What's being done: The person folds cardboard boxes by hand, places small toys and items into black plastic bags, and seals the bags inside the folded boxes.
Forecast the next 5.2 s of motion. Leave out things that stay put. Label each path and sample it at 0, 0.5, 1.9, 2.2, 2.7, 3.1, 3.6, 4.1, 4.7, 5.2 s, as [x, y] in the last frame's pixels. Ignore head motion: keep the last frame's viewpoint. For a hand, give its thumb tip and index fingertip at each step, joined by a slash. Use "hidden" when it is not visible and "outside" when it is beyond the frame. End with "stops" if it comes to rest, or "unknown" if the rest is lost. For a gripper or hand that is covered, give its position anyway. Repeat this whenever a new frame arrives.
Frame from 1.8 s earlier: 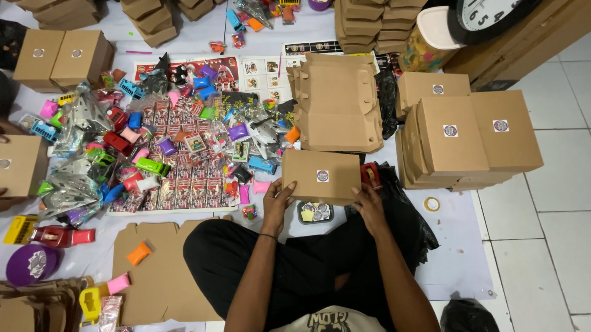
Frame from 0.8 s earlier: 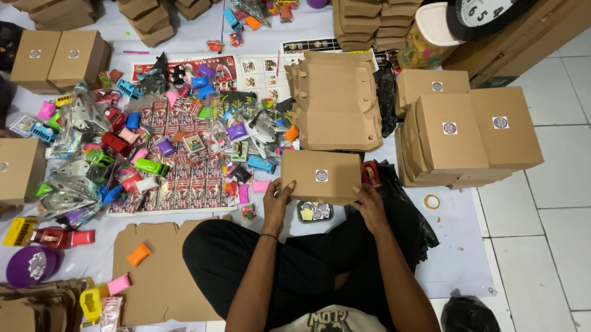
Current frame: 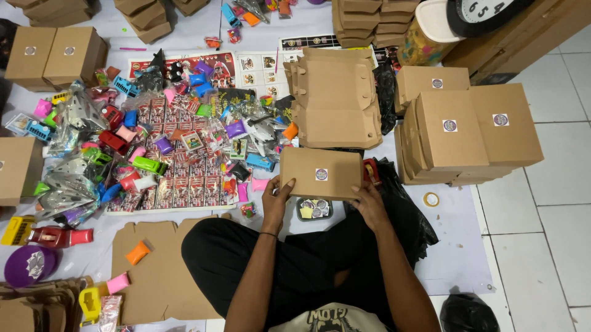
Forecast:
brown cardboard box with round sticker: [320, 174] [320, 174] [313, 172] stops
left hand: [294, 180]/[284, 176] [296, 181]/[274, 171] [311, 194]/[286, 170] [310, 190]/[285, 169] stops
right hand: [352, 185]/[357, 185] [354, 182]/[354, 175] [369, 168]/[373, 166] [374, 177]/[375, 182] [372, 176]/[372, 179] [372, 172]/[370, 174] [372, 176]/[378, 167] [375, 179]/[382, 169] [374, 177]/[390, 168] [372, 171]/[378, 169]

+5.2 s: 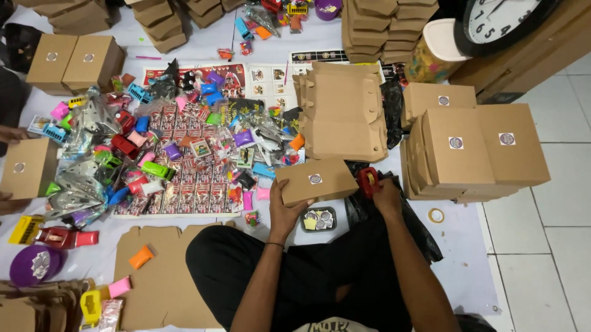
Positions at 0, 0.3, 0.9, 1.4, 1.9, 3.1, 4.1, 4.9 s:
left hand: [313, 202]/[289, 180] [313, 201]/[288, 180] [315, 201]/[289, 181] [315, 201]/[289, 181] [314, 201]/[290, 181] [306, 193]/[281, 178] stops
right hand: [377, 186]/[383, 185] [368, 182]/[373, 179] [360, 190]/[361, 187] [357, 193]/[357, 191] [354, 194]/[354, 192] [337, 200]/[338, 195] [324, 201]/[325, 197] [327, 201]/[326, 195]

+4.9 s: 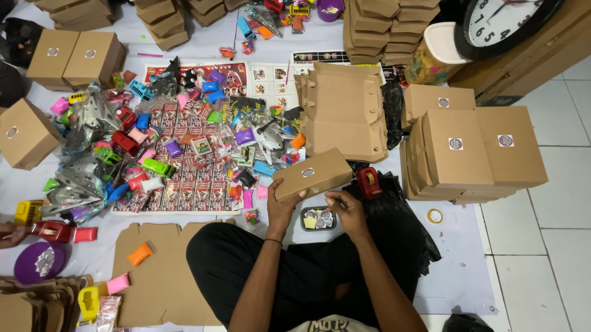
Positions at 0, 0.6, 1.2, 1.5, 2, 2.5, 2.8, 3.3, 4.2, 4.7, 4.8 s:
brown cardboard box with round sticker: [311, 175] [311, 176] [311, 175] [311, 175] [313, 175] [315, 177] [316, 179] [316, 180] [333, 192] [328, 190] [331, 188]
left hand: [305, 190]/[281, 178] [305, 190]/[281, 178] [305, 191]/[282, 178] [305, 191]/[282, 178] [306, 193]/[281, 178] [307, 194]/[282, 179] [309, 198]/[287, 181] [311, 199]/[289, 182] [318, 208]/[293, 180] [309, 196]/[309, 194] [327, 200]/[314, 188]
right hand: [327, 201]/[326, 195] [328, 200]/[337, 190] [323, 195]/[339, 185] [321, 193]/[339, 185] [321, 194]/[337, 187] [323, 196]/[337, 185] [319, 197]/[323, 183] [324, 202]/[330, 176] [368, 190]/[369, 185] [357, 202]/[364, 198] [358, 201]/[367, 197]

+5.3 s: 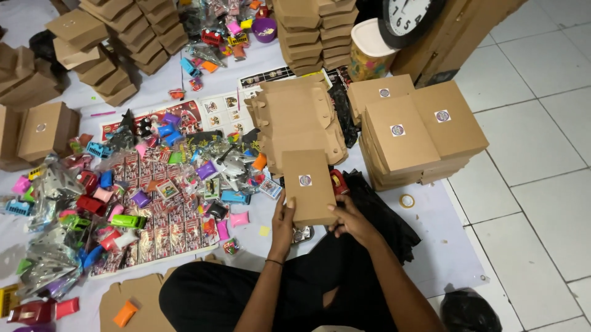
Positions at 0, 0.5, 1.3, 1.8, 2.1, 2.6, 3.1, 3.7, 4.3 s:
brown cardboard box with round sticker: [307, 186] [311, 136] [355, 84] [373, 79] [382, 76] [383, 84] stops
left hand: [292, 202]/[283, 191] [293, 158]/[279, 152] [338, 98]/[325, 94] [354, 90]/[344, 86] [361, 90]/[353, 88] [312, 145]/[308, 142] [292, 288]/[287, 287] [303, 283]/[293, 284] [317, 305]/[295, 292]
right hand: [328, 206]/[334, 199] [321, 162]/[332, 158] [340, 100]/[345, 108] [338, 132]/[342, 133] [328, 159]/[331, 155] [326, 169]/[324, 165] [300, 237]/[295, 233] [278, 272]/[281, 280] [280, 285]/[284, 285]

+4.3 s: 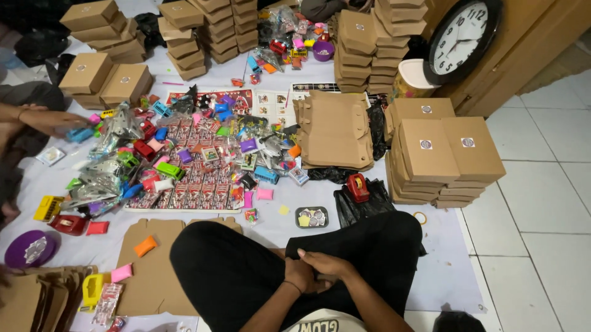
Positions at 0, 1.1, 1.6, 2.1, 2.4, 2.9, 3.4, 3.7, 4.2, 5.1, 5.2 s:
left hand: [327, 286]/[307, 272] [316, 282]/[306, 270] [311, 270]/[304, 264] [306, 260]/[308, 247] [308, 252]/[306, 245] [316, 253]/[310, 242] [314, 247]/[306, 237] [311, 239]/[305, 232] [309, 229]/[300, 229] [321, 227]/[305, 230] [319, 233]/[304, 235]
right hand: [302, 250]/[302, 258] [319, 274]/[315, 263] [309, 261]/[326, 275] [307, 262]/[321, 268] [309, 266]/[319, 266] [309, 232]/[313, 239] [306, 231]/[315, 239] [308, 227]/[317, 234] [311, 225]/[320, 231] [320, 230]/[334, 230] [320, 232]/[334, 235]

